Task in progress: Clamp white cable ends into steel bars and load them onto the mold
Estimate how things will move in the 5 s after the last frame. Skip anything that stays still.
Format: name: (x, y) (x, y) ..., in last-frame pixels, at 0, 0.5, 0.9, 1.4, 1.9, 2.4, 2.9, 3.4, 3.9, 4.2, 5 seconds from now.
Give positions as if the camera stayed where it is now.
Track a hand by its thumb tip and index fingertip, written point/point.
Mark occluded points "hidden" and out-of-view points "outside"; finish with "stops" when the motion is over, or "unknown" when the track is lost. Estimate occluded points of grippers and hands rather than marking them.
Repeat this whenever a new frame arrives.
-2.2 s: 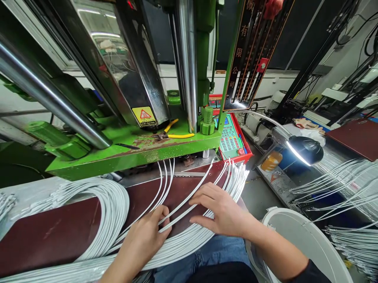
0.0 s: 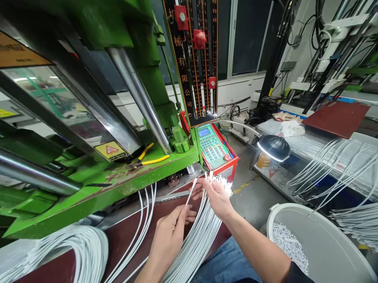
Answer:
flat steel clamp bar: (176, 195) (176, 195) (176, 195) (176, 195) (167, 198) (194, 188) (199, 201) (199, 200) (202, 199) (200, 201) (198, 200)
large bundle of white cables: (192, 248) (197, 246) outside stops
four white cables with bare plugs: hidden (202, 208) (202, 240) (206, 246) (193, 252) (195, 246) (203, 243) stops
left hand: (188, 209)/(194, 209) (206, 202)/(207, 212) (206, 222)/(215, 232) (208, 216)/(216, 221) (185, 228)/(192, 229) (192, 225)/(196, 234) (211, 224)/(212, 236) (206, 220)/(208, 230) (204, 222)/(205, 231) (203, 222)/(203, 228) (202, 219)/(203, 227)
right hand: (204, 179)/(192, 183) (205, 177)/(193, 183) (192, 208)/(182, 218) (191, 210)/(181, 206) (166, 204)/(168, 192) (194, 195)/(196, 189) (196, 199)/(190, 193) (196, 199)/(190, 193) (198, 198)/(192, 193) (197, 200)/(190, 196) (198, 201)/(190, 195)

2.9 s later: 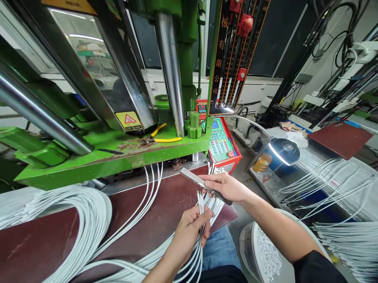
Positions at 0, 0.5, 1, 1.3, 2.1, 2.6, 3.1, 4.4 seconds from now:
flat steel clamp bar: (205, 186) (205, 184) (207, 184) (205, 185) (203, 185) (211, 181) (208, 185) (211, 179)
left hand: (213, 208)/(212, 219) (210, 203)/(210, 213) (207, 204)/(206, 213) (206, 205)/(205, 211) (205, 202)/(205, 210) (196, 199)/(195, 209) (199, 200)/(201, 208) (192, 209)/(196, 214)
right hand: (204, 183)/(196, 177) (204, 183)/(196, 177) (205, 182)/(198, 177) (203, 184)/(196, 180) (204, 185)/(196, 179) (208, 179)/(201, 175) (206, 183)/(198, 180) (211, 179)/(202, 176)

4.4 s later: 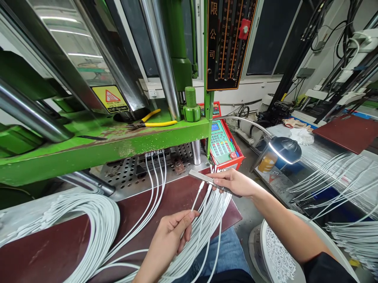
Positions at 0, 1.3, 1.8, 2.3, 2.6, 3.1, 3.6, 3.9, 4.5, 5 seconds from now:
flat steel clamp bar: (212, 181) (169, 189) stops
flat steel clamp bar: hidden hidden hidden hidden (151, 198) (151, 203) (158, 208) (157, 206) (166, 211) (180, 204)
four white cables with molded plugs: (155, 198) (149, 195) (141, 192) (144, 207) (156, 238) (159, 250) (164, 254) (169, 262) (177, 257) (179, 254)
white plastic runner scrap: hidden hidden hidden (139, 166) (154, 201) (158, 204) (164, 207) (161, 213) (175, 204) hidden
left hand: (194, 211)/(200, 216) (158, 169)/(163, 171) (153, 169)/(158, 168) (151, 187)/(163, 188) (117, 201)/(135, 201) (131, 200)/(143, 202) (138, 201)/(151, 206) (144, 198)/(157, 202) (156, 202)/(167, 206) (160, 201)/(173, 202)
right hand: (213, 181)/(204, 178) (172, 161)/(171, 160) unknown

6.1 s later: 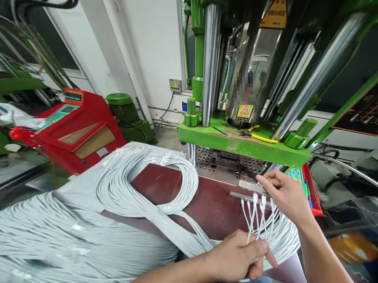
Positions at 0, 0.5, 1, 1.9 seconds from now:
flat steel clamp bar: (250, 199) (250, 199) (250, 199) (239, 199)
flat steel clamp bar: (254, 187) (237, 164) (220, 179) (232, 181)
four white cables with bare plugs: (262, 226) (262, 226) (262, 226) (255, 235)
four white cables with molded plugs: (257, 233) (237, 221) (171, 196) hidden
left hand: (269, 238)/(272, 277) (240, 222)/(249, 247) (177, 189)/(187, 198) (234, 194)/(233, 191)
right hand: (259, 177)/(265, 183) (240, 159)/(244, 170) (221, 177)/(227, 176) (245, 186)/(246, 183)

